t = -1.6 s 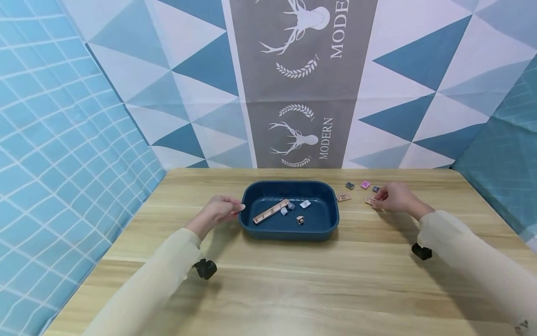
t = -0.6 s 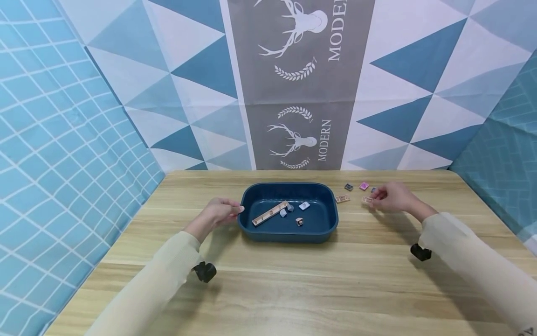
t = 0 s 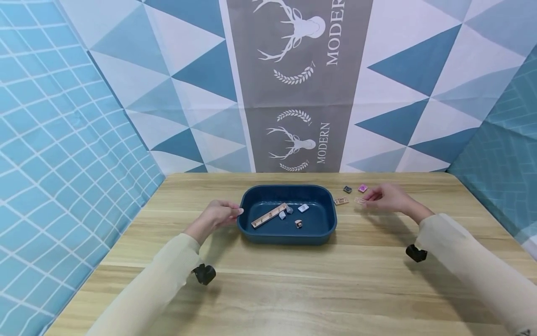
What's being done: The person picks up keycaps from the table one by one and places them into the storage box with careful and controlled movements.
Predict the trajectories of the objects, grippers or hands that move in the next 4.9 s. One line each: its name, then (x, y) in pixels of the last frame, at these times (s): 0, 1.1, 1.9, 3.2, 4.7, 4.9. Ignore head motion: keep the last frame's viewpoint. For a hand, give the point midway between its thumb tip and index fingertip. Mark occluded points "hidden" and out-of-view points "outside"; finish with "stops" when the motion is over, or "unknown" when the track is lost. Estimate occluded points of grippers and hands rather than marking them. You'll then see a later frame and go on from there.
tan rectangular keycap: (360, 203) (355, 199) (349, 193) (324, 189) (312, 217) (312, 217)
right hand: (361, 205) (356, 201) (351, 196) (325, 191) (305, 197) (305, 196)

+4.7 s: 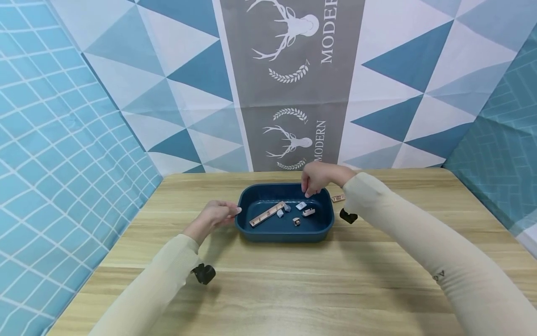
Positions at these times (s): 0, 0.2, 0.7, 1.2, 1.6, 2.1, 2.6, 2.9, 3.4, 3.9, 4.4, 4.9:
right hand: (301, 195) (302, 194) (315, 183) (331, 183) (335, 187) (337, 194) (338, 199) stops

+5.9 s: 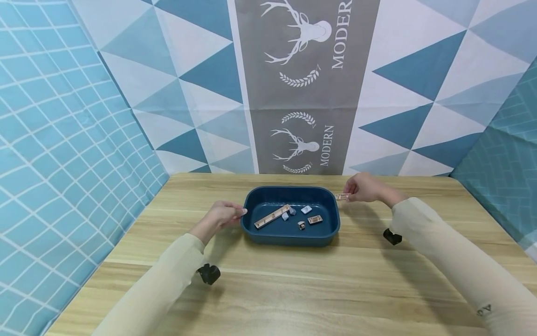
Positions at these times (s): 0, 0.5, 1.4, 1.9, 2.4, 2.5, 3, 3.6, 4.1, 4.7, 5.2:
tan rectangular keycap: (341, 197) (346, 192) (346, 188) (334, 191) (323, 190) (322, 189) (313, 192) (301, 195) (295, 202) (288, 207) (290, 225)
right hand: (344, 199) (349, 195) (349, 192) (337, 193) (325, 191) (323, 192) (314, 193) (302, 197) (296, 204) (286, 209) (291, 207)

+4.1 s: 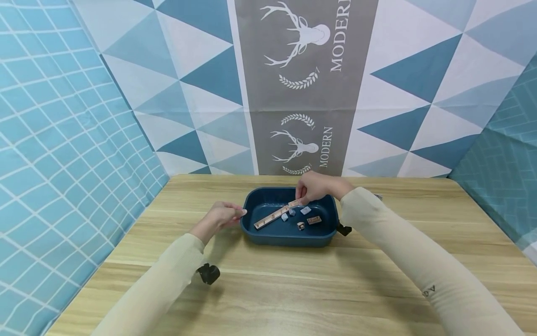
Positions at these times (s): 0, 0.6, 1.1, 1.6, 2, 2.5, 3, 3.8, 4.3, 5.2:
tan rectangular keycap: (294, 203) (287, 207) (289, 226) stops
right hand: (295, 204) (286, 210) (290, 208) (310, 199) (321, 193) (333, 191) (348, 193) (365, 192) (368, 192) (376, 198)

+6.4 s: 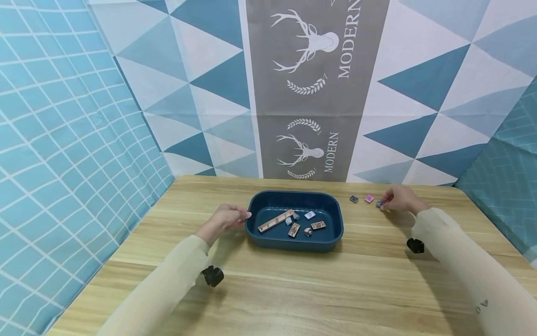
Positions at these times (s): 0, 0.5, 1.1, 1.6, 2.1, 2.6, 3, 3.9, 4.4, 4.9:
small blue-gray keycap: (379, 203) (374, 203) (368, 200) (366, 202) (365, 202) (362, 201) (359, 202) (350, 201) (339, 204) (330, 203)
right hand: (380, 208) (374, 207) (368, 206) (366, 206) (364, 207) (362, 205) (359, 205) (349, 205) (339, 208) (330, 207)

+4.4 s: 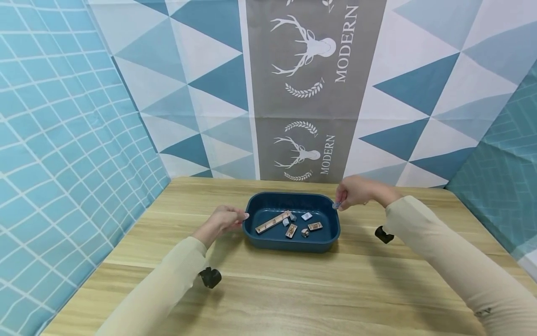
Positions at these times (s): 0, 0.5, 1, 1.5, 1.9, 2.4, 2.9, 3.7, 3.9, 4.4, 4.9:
small blue-gray keycap: (336, 205) (327, 204) (320, 205) (313, 203) (308, 204) (308, 224) stops
right hand: (336, 208) (327, 207) (319, 206) (312, 205) (307, 202) (315, 198) (337, 194) (348, 197) stops

